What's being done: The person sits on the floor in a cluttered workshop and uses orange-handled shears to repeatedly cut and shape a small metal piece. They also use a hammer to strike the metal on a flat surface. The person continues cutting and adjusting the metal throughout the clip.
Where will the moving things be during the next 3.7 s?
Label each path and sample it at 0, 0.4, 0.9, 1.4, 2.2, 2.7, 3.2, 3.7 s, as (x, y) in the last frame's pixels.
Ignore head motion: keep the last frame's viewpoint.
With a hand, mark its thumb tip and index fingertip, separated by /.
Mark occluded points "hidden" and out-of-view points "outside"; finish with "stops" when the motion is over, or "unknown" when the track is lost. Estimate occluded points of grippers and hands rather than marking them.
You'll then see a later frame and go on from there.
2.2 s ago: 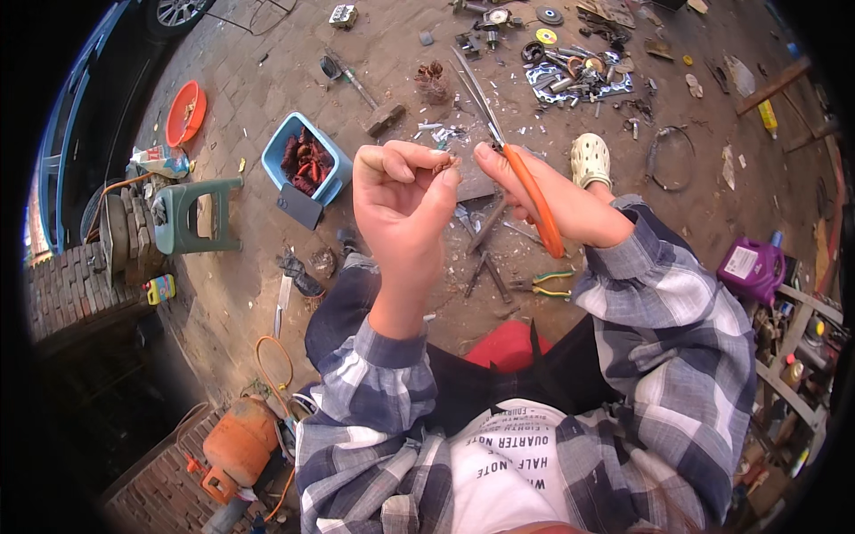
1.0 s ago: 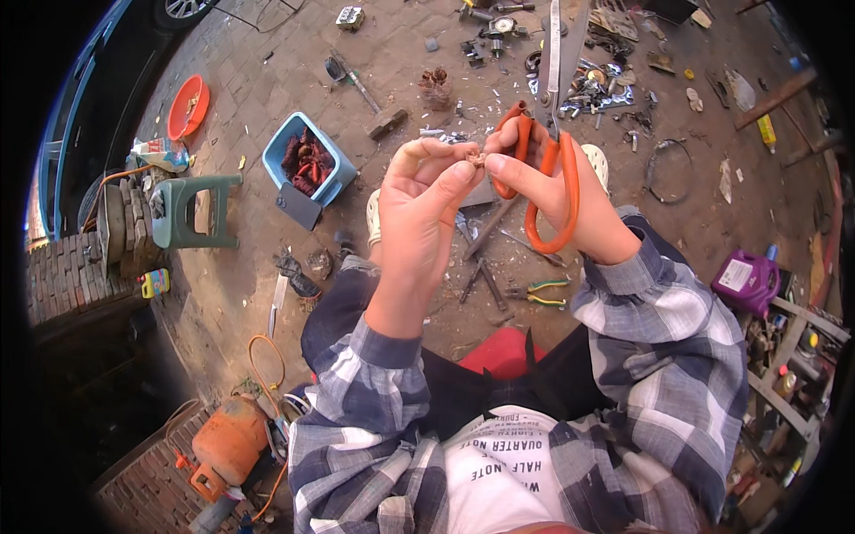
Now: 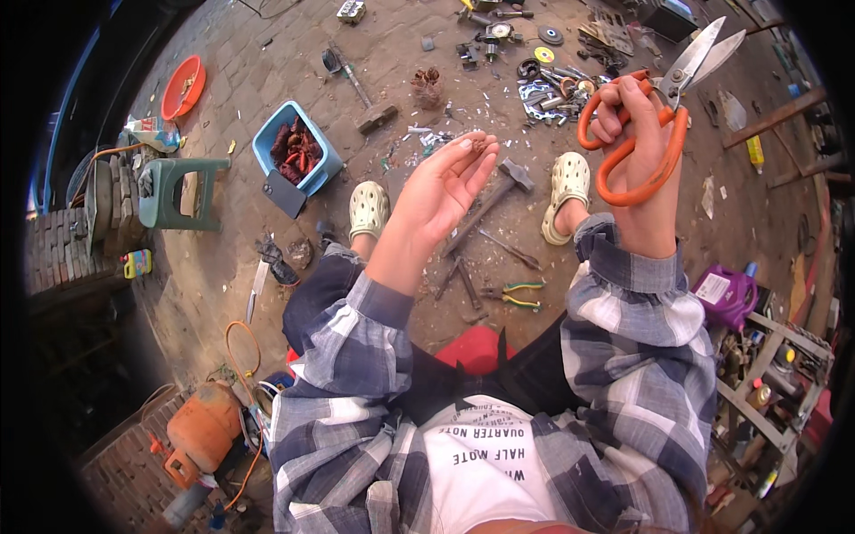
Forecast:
orange-handled shears: (663, 104) (696, 145) (684, 135) (631, 92) (617, 100) (632, 124) (595, 118) (505, 120)
small copper wire piece with white insulation: hidden hidden hidden hidden hidden (422, 187) (414, 184) (451, 161)
left hand: (466, 145)/(480, 137) (404, 82)/(426, 86) (376, 22)/(389, 23) (90, 129)/(91, 114) (114, 148)/(114, 130) (416, 190)/(415, 179) (415, 184)/(412, 180) (438, 175)/(444, 164)
right hand: (631, 84)/(617, 96) (680, 132)/(671, 135) (667, 129)/(657, 135) (599, 72)/(588, 86) (599, 65)/(603, 77) (605, 106)/(597, 114) (571, 108)/(563, 125) (477, 142)/(488, 144)

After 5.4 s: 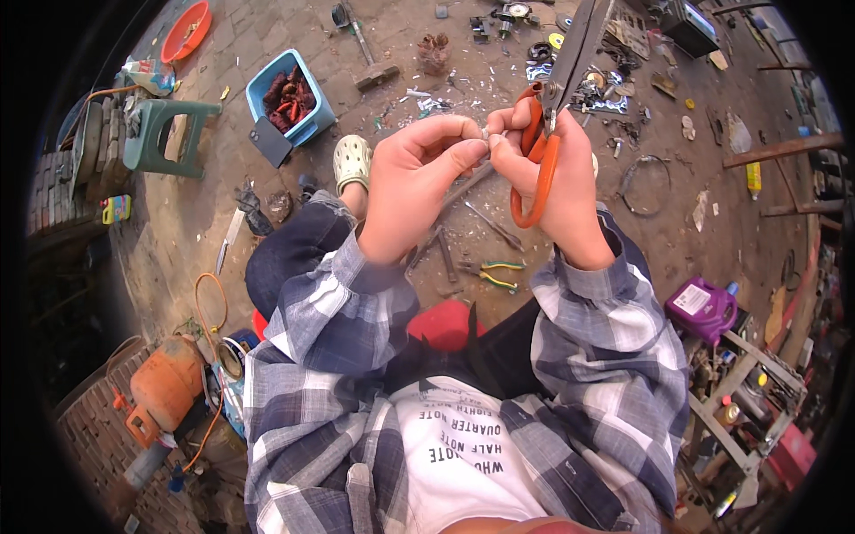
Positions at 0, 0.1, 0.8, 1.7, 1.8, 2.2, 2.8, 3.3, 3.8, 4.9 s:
orange-handled shears: (548, 117) (546, 116) (565, 118) (560, 116) (560, 117) (549, 120) (555, 119) (480, 145) (481, 145) (476, 151)
small copper wire piece with white insulation: (486, 138) (485, 139) (491, 157) (497, 156) (498, 158) (492, 161) (475, 144) (438, 127) (438, 127) (433, 113)
left hand: (479, 148)/(482, 138) (479, 148)/(487, 142) (483, 153)/(499, 159) (489, 159)/(493, 151) (489, 163)/(493, 152) (483, 171)/(481, 159) (461, 146)/(468, 136) (431, 131)/(428, 113) (428, 131)/(426, 110) (426, 126)/(423, 108)
right hand: (492, 142)/(512, 123) (493, 143)/(510, 126) (503, 155)/(522, 133) (506, 149)/(522, 131) (507, 150)/(522, 132) (504, 157)/(514, 144) (486, 140)/(517, 130) (452, 180)/(501, 134) (450, 178)/(502, 133) (439, 176)/(477, 147)

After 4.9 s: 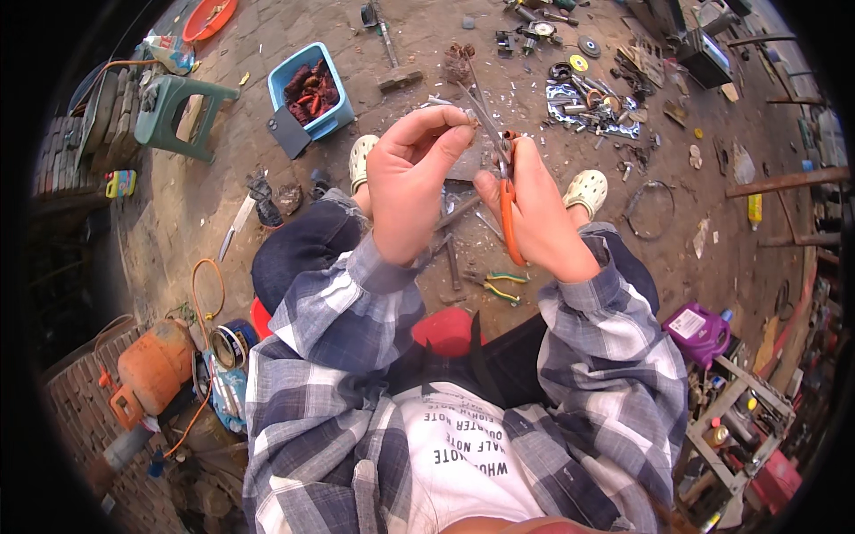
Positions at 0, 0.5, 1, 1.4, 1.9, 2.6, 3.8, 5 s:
orange-handled shears: (505, 163) (507, 159) (500, 162) (509, 162) (557, 136) (570, 141) (557, 141) (489, 168)
small copper wire piece with white insulation: (473, 121) (468, 132) (463, 134) (476, 131) (498, 159) (502, 172) (512, 176) (457, 130)
left hand: (465, 133)/(464, 116) (463, 137)/(464, 119) (460, 144)/(463, 130) (464, 139)/(470, 124) (492, 166)/(494, 161) (491, 165)/(514, 169) (499, 181)/(508, 168) (457, 136)/(455, 132)
right hand: (469, 182)/(505, 159) (478, 182)/(525, 145) (471, 187)/(520, 158) (478, 181)/(504, 179) (509, 155)/(519, 152) (515, 163)/(526, 152) (522, 152)/(524, 154) (455, 194)/(507, 160)

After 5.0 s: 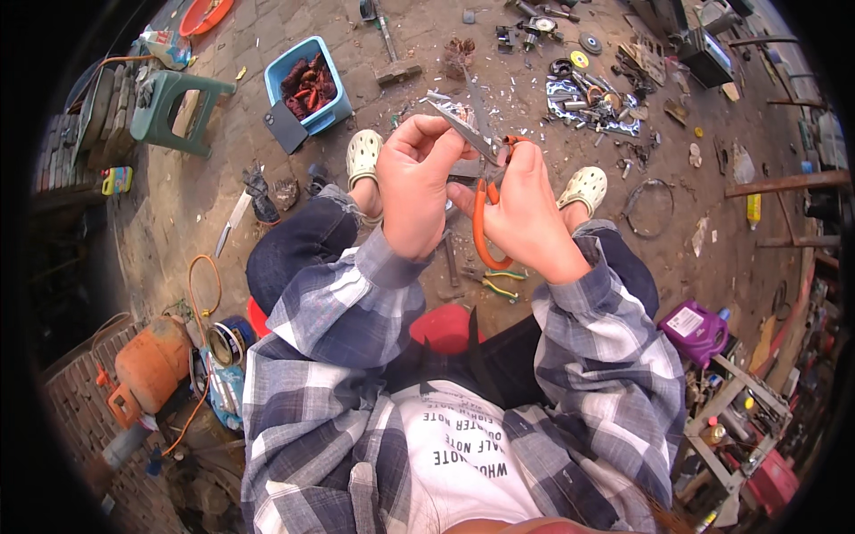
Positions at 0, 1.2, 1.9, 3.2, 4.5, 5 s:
orange-handled shears: (492, 166) (541, 134) (557, 128) (537, 137) (543, 128) (530, 136)
small copper wire piece with white insulation: (461, 127) (489, 135) (500, 140) (492, 140) stops
left hand: (461, 132)/(458, 128) (477, 143)/(481, 128) (483, 150)/(490, 137) (475, 141)/(490, 138) (483, 146)/(485, 146) (483, 142)/(487, 150)
right hand: (457, 192)/(510, 157) (520, 133)/(509, 157) (513, 146)/(509, 147) (503, 153)/(518, 139) stops

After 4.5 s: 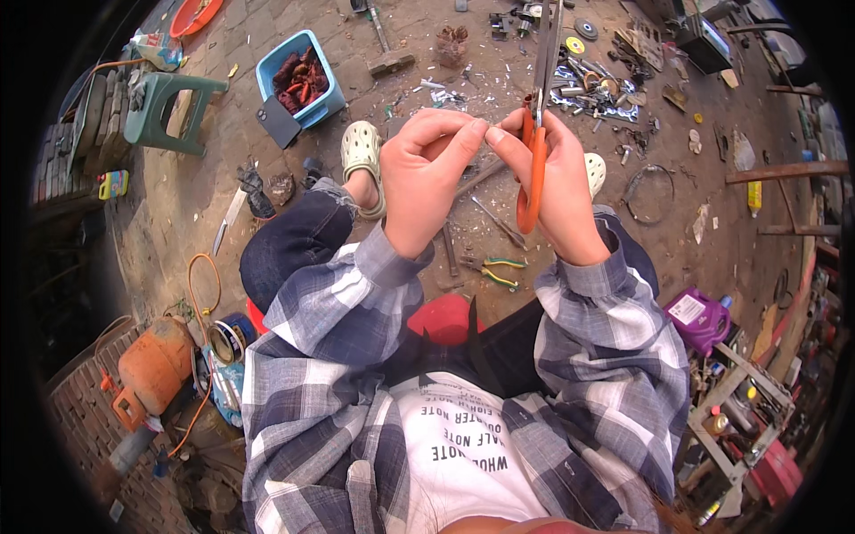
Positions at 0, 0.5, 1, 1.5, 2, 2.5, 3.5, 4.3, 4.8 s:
orange-handled shears: (538, 112) (525, 120) (535, 111) (505, 135) (488, 132) (489, 135) (488, 129) (542, 111) (551, 107)
small copper wire piece with white insulation: (488, 128) (488, 129) (485, 128) (455, 106) (451, 102) (452, 106) (447, 106) (482, 120) (489, 129)
left hand: (477, 131)/(479, 131) (477, 128)/(482, 136) (475, 129)/(490, 129) (444, 110)/(449, 100) (442, 109)/(449, 98) (445, 110)/(452, 99) (449, 114)/(452, 107) (474, 130)/(475, 119) (485, 143)/(485, 137)
right hand: (491, 135)/(506, 129) (493, 142)/(512, 128) (500, 137)/(512, 116) (464, 163)/(520, 124) (461, 159)/(514, 132) (461, 161)/(513, 135) (461, 152)/(511, 125) (493, 126)/(506, 121) (498, 124)/(514, 114)

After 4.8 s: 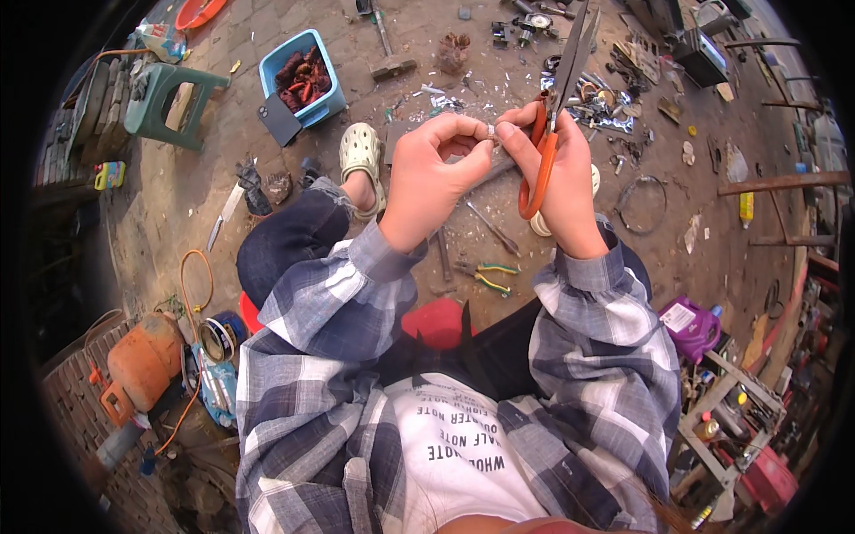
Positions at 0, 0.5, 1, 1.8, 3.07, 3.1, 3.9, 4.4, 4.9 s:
orange-handled shears: (552, 115) (549, 115) (551, 120) (555, 121) (510, 154) (510, 154) (495, 165) (494, 168) (488, 175)
small copper wire piece with white insulation: (492, 133) (499, 152) (498, 159) (502, 146) (466, 116) (467, 116) (462, 127) stops
left hand: (486, 148)/(487, 142) (494, 161)/(495, 150) (493, 162)/(499, 154) (500, 159)/(508, 145) (461, 135)/(461, 119) (461, 136)/(461, 120) (455, 139)/(454, 126) stops
right hand: (501, 129)/(516, 121) (505, 136)/(516, 132) (506, 137)/(513, 138) (528, 129)/(522, 127) (476, 186)/(524, 143) (474, 189)/(522, 144) (469, 193)/(515, 146) (462, 199)/(511, 151) (456, 204)/(504, 168)

